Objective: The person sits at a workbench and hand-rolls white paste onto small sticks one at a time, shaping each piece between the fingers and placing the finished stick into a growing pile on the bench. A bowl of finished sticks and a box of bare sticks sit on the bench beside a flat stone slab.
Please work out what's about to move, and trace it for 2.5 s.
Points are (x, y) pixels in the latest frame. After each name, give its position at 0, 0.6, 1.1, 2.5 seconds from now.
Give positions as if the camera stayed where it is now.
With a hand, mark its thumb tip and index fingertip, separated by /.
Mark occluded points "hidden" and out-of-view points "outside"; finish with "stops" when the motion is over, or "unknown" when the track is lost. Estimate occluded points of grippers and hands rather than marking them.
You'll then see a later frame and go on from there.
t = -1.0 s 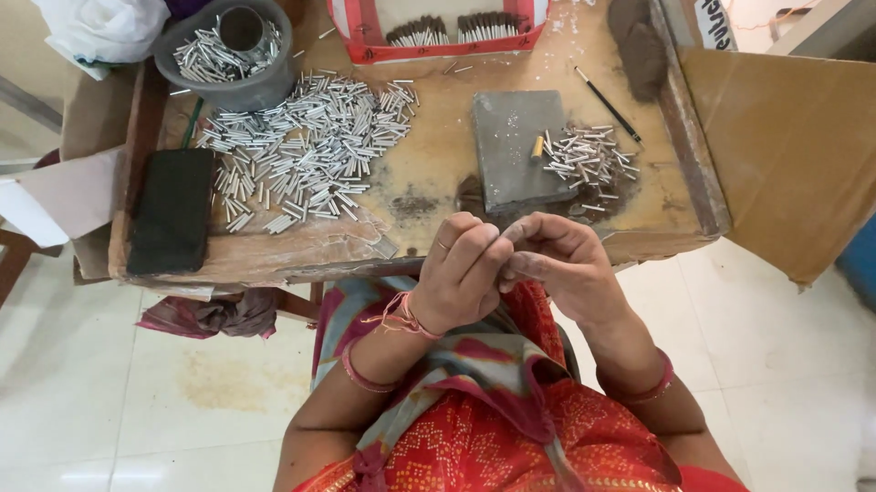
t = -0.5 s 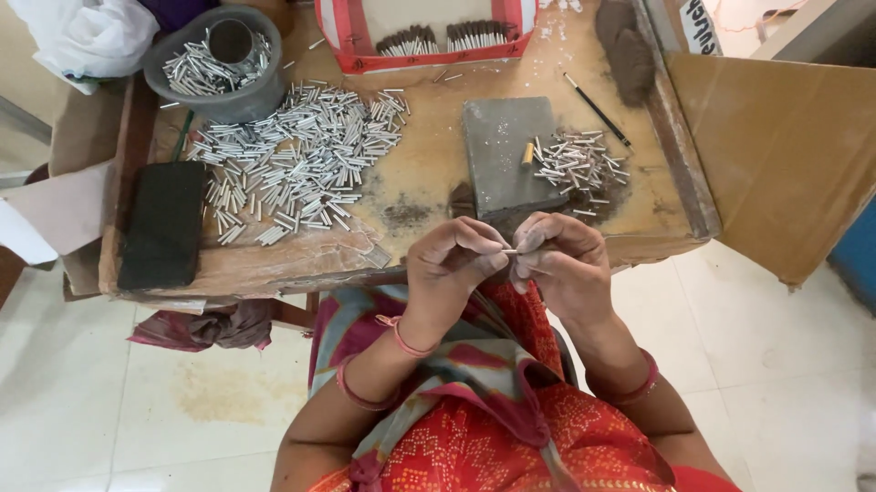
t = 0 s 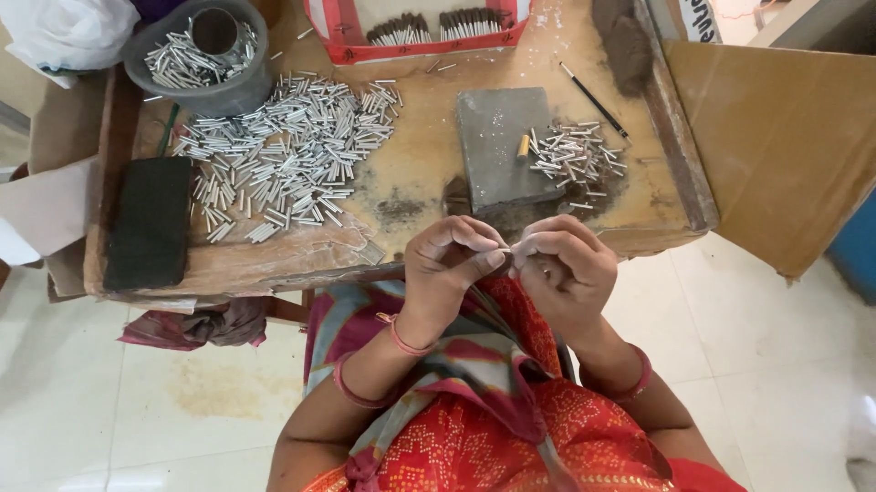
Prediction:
left hand: (498, 255)/(487, 252) (496, 252)/(488, 253) (498, 256)/(494, 265) (489, 256)/(476, 267)
right hand: (521, 254)/(522, 251) (521, 261)/(525, 231) (520, 264)/(524, 249) (499, 276)/(499, 254)

